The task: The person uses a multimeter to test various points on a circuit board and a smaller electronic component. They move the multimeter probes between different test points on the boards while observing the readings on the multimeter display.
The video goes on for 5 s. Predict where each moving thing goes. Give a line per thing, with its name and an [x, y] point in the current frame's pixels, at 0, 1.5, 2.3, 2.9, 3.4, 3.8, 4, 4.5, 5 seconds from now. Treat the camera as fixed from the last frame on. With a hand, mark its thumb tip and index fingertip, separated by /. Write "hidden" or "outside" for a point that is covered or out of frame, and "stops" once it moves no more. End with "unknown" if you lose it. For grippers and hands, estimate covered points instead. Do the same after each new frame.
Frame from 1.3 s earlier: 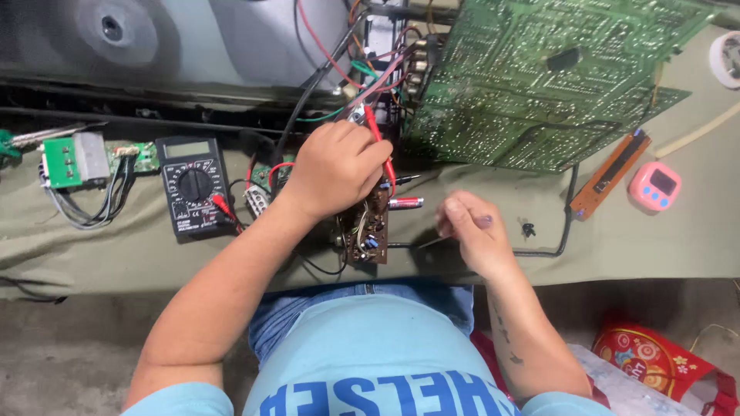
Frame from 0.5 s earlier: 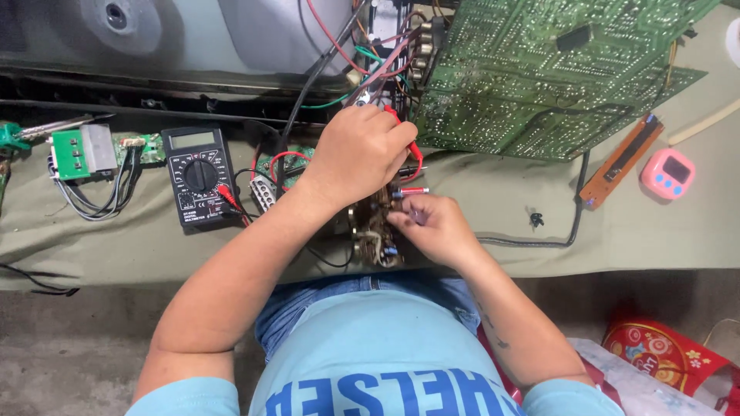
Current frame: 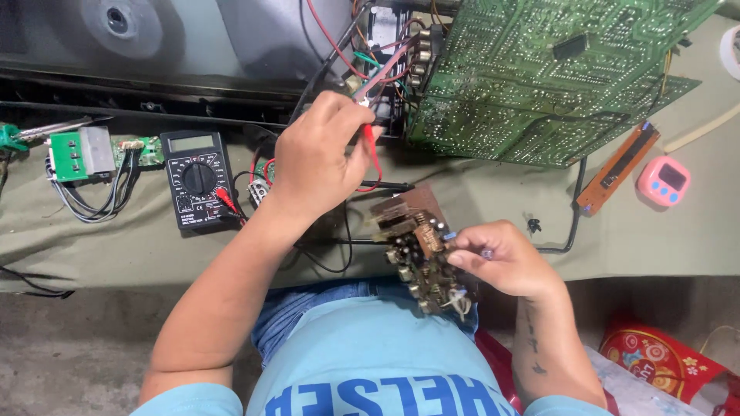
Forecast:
red multimeter probe: [367, 129] [249, 217] [256, 238] [308, 273] [344, 283] [349, 223] [382, 231] [395, 253] [411, 250]
black multimeter probe: [387, 186] hidden hidden [292, 206] [438, 154] [539, 172] [436, 198] [396, 205] [408, 201]
small brown circuit board: [424, 248] [382, 208] [361, 191] stops
small red-handled screwdriver: [484, 253] [427, 192] [445, 204] stops
left hand: [369, 129]/[370, 125] [221, 264]/[236, 228] [252, 281]/[254, 250] [299, 332]/[295, 309] [334, 312]/[334, 300] [341, 270]/[349, 255] [367, 286]/[391, 269] [387, 299]/[403, 284] [117, 201]/[120, 196]
right hand: [448, 258]/[456, 270] [412, 196]/[414, 187] [317, 233]/[315, 215] [306, 207]/[304, 208] [452, 178]/[431, 179] [509, 201]/[508, 190] [414, 246]/[419, 218] [383, 246]/[390, 224] [393, 241]/[408, 222]

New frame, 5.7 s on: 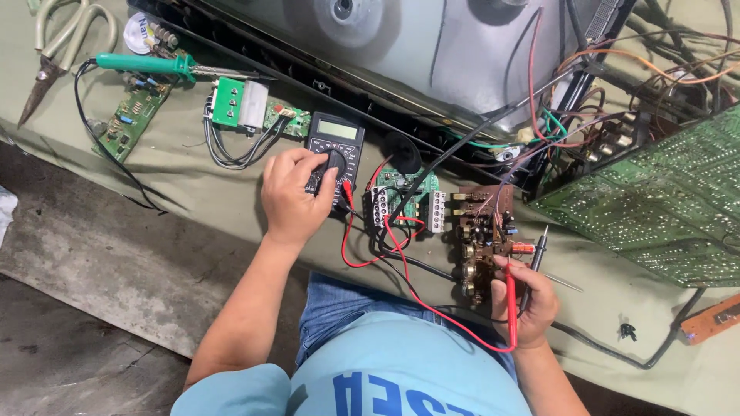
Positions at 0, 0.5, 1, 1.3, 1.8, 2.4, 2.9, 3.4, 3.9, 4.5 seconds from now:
red multimeter probe: [511, 300] [511, 299] [510, 295] [511, 294] [513, 296] [520, 301] [515, 302] [515, 302] [506, 290] [452, 246]
black multimeter probe: [535, 262] [534, 258] [534, 256] [535, 255] [537, 255] [550, 260] [546, 262] [541, 261] [536, 251] [527, 235]
left hand: [331, 168]/[325, 158] [338, 167]/[325, 154] [336, 165]/[329, 152] [334, 164]/[331, 153] [332, 163]/[335, 153] [330, 172]/[326, 161] [471, 313]/[472, 307] [508, 314]/[522, 301] [494, 298]/[520, 282] [464, 251]/[463, 243]
right hand: [497, 284]/[513, 271] [497, 280]/[512, 267] [497, 278]/[511, 265] [497, 278]/[511, 266] [498, 279]/[513, 266] [508, 282]/[524, 269] [504, 285]/[519, 273] [500, 288]/[514, 270] [500, 281]/[511, 261] [563, 251]/[529, 242]

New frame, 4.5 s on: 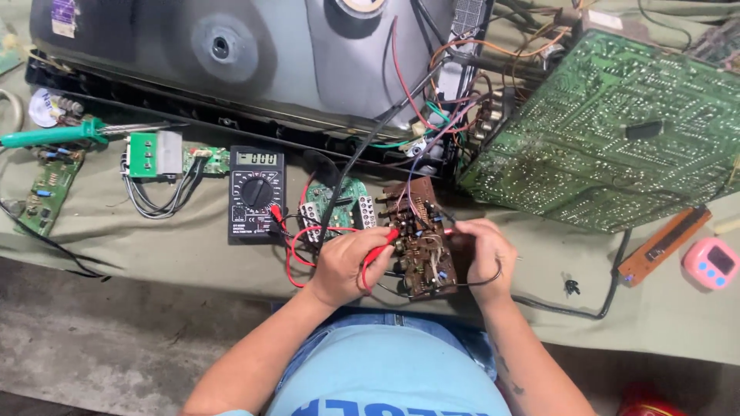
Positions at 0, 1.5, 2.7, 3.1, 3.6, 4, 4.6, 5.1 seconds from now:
red multimeter probe: [380, 246] [389, 253] [389, 256] [368, 252] [484, 209] [490, 191] [483, 189] [476, 187]
black multimeter probe: [451, 221] [476, 227] [530, 198] [518, 192] [534, 204] [527, 202] [531, 195] [536, 194]
left hand: [392, 248]/[390, 241] [400, 255]/[397, 249] [399, 257]/[395, 253] [376, 263]/[378, 259] [490, 230]/[511, 211] [496, 207]/[509, 191] [486, 206]/[502, 191] [467, 206]/[493, 195]
right hand: [483, 228]/[456, 227] [483, 237]/[478, 233] [515, 211]/[520, 196] [501, 194]/[507, 190] [508, 212]/[521, 200] [502, 210]/[515, 198] [498, 206]/[526, 188] [499, 206]/[532, 186]

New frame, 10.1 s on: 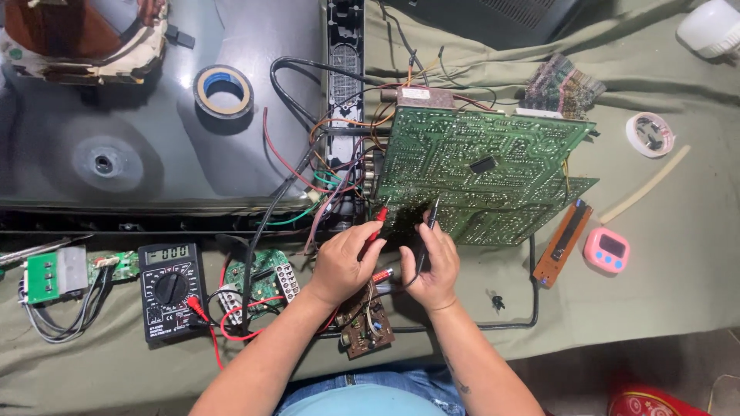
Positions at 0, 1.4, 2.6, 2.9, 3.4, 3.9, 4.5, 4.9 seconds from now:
red multimeter probe: [377, 225] [376, 231] [399, 211] stops
black multimeter probe: [430, 225] [419, 222] [442, 209] [444, 212] [445, 209] [445, 208] [443, 207] [450, 206]
left hand: [383, 239]/[381, 225] [384, 244]/[382, 231] [402, 227]/[396, 217] [403, 228]/[397, 220] [400, 227]/[395, 219] [403, 226]/[398, 218] stops
right hand: [403, 250]/[421, 226] [418, 244]/[431, 215] [442, 225]/[443, 213] [443, 226]/[444, 213] [443, 223]/[442, 211] [442, 222]/[442, 209] [440, 222]/[440, 210] [448, 220]/[454, 211]

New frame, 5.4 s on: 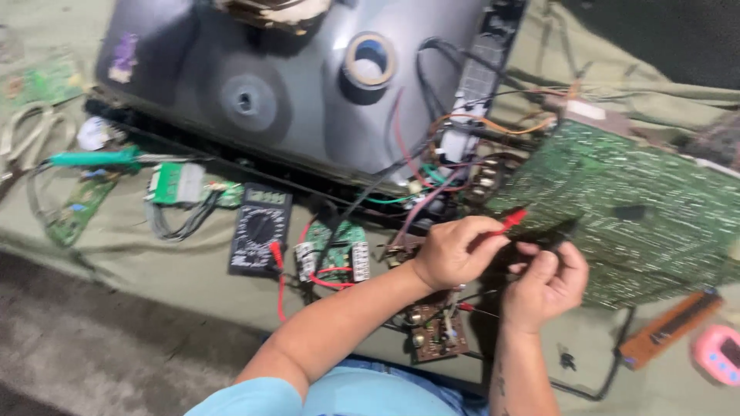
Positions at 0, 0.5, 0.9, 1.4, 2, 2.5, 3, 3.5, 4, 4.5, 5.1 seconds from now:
left hand: [502, 238]/[502, 226] [498, 240]/[494, 229] [499, 241]/[493, 228] [503, 244]/[501, 235] [503, 242]/[499, 242] stops
right hand: [552, 253]/[557, 245] [543, 254]/[548, 242] [542, 252]/[546, 241] [539, 252]/[542, 243] [541, 255]/[544, 245] [540, 256]/[545, 245] [540, 257]/[544, 247] [540, 256]/[545, 246] [541, 258]/[546, 247] [542, 258]/[544, 246] [556, 263]/[554, 249]

